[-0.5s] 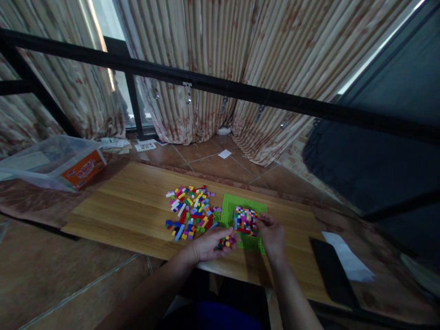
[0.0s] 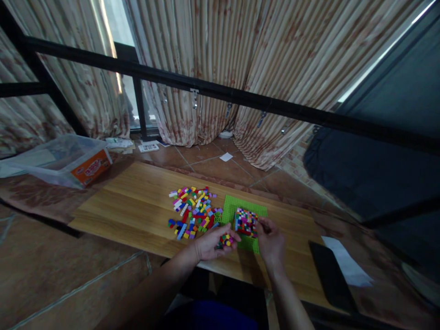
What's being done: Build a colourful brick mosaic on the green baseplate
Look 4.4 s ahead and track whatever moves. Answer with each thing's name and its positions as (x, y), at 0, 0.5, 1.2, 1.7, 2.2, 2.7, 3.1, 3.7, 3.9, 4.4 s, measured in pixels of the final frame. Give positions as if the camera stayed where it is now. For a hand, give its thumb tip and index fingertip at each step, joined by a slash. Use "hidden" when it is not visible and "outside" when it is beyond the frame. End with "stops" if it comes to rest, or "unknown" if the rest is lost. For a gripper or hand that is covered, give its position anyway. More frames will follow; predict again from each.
handful of small colourful bricks: (225, 241) (222, 241) (225, 243) (226, 242) (225, 242) (225, 242) (225, 241) (220, 242) (207, 242) (182, 250)
left hand: (230, 224)/(238, 241) (228, 222)/(234, 233) (231, 224)/(236, 240) (232, 227)/(237, 240) (232, 227)/(236, 240) (232, 228)/(236, 239) (232, 227)/(236, 239) (225, 229)/(228, 240) (214, 228)/(217, 238) (193, 236)/(195, 250)
right hand: (256, 223)/(255, 220) (231, 238)/(227, 232) (244, 230)/(240, 230) (262, 223)/(258, 224) (257, 219)/(254, 221) (257, 214)/(253, 215) (255, 214)/(252, 215) (236, 214)/(237, 205) (236, 219)/(237, 209) (204, 210)/(211, 199)

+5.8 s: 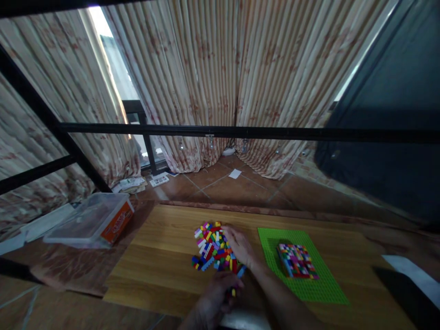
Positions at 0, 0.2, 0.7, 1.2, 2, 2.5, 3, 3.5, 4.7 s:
handful of small colourful bricks: (232, 292) (227, 288) (266, 309) (287, 323) outside outside outside outside outside
small pink brick: hidden hidden hidden hidden outside outside (324, 305) hidden hidden
left hand: (239, 277)/(242, 287) (231, 268)/(235, 278) (258, 287)/(266, 280) (279, 299)/(290, 291) (285, 306)/(294, 304) outside outside outside outside
right hand: (226, 231)/(219, 229) (235, 234)/(229, 230) (295, 317)/(284, 302) outside outside outside (330, 312)/(317, 304) (299, 263)/(290, 260) (296, 263)/(285, 258)

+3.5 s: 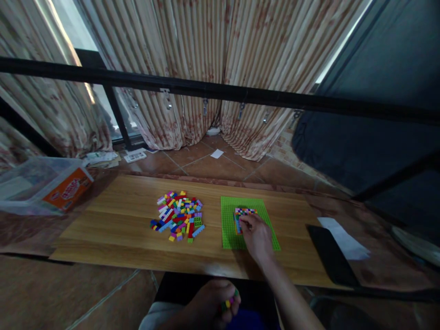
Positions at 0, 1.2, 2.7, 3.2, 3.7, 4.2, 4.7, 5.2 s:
handful of small colourful bricks: (229, 302) (223, 305) (213, 232) (210, 233) stops
left hand: (236, 286)/(239, 301) (233, 289)/(235, 304) (218, 221)/(220, 228) stops

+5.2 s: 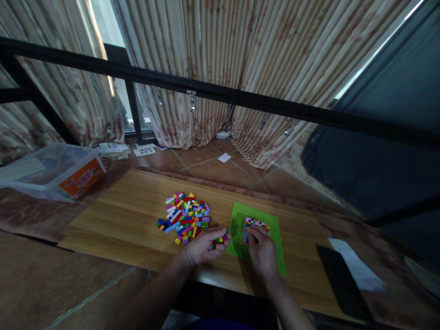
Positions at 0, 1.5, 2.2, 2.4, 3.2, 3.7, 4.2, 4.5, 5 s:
right hand: (249, 232)/(243, 230) (236, 237)/(231, 236) (261, 240)/(259, 236) (259, 232)/(254, 230) (251, 227)/(244, 229) (258, 222)/(259, 216) (251, 221)/(254, 216) (249, 221)/(252, 216) (251, 224)/(252, 215)

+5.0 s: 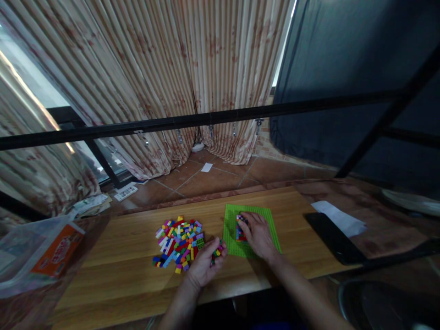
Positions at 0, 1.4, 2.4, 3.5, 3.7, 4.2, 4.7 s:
green baseplate with brick mosaic: (250, 229) (246, 238) stops
left hand: (219, 240)/(224, 247) (218, 237)/(227, 245) (219, 238)/(227, 245) (218, 238)/(227, 246) (216, 238)/(225, 243) (209, 237)/(219, 234) (210, 236)/(222, 232)
right hand: (240, 224)/(239, 215) (256, 239)/(251, 235) (245, 235)/(240, 241) (244, 233)/(241, 232) (244, 233)/(242, 231) (227, 251)/(220, 248) (221, 252)/(217, 248)

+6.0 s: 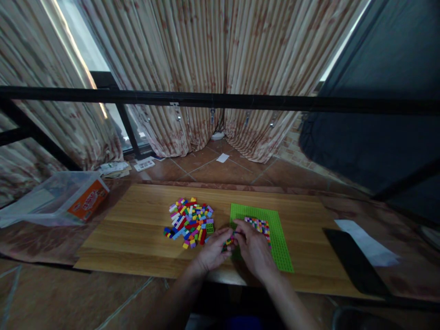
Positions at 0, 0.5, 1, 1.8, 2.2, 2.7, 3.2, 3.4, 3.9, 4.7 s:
right hand: (239, 234)/(232, 222) (261, 236)/(256, 227) (257, 234)/(249, 224) (258, 226)/(258, 220) (254, 225)/(256, 219) (242, 235)/(239, 225) (255, 235)/(251, 231) (265, 235)/(262, 232) (258, 232)/(256, 231) (254, 228)/(256, 224)

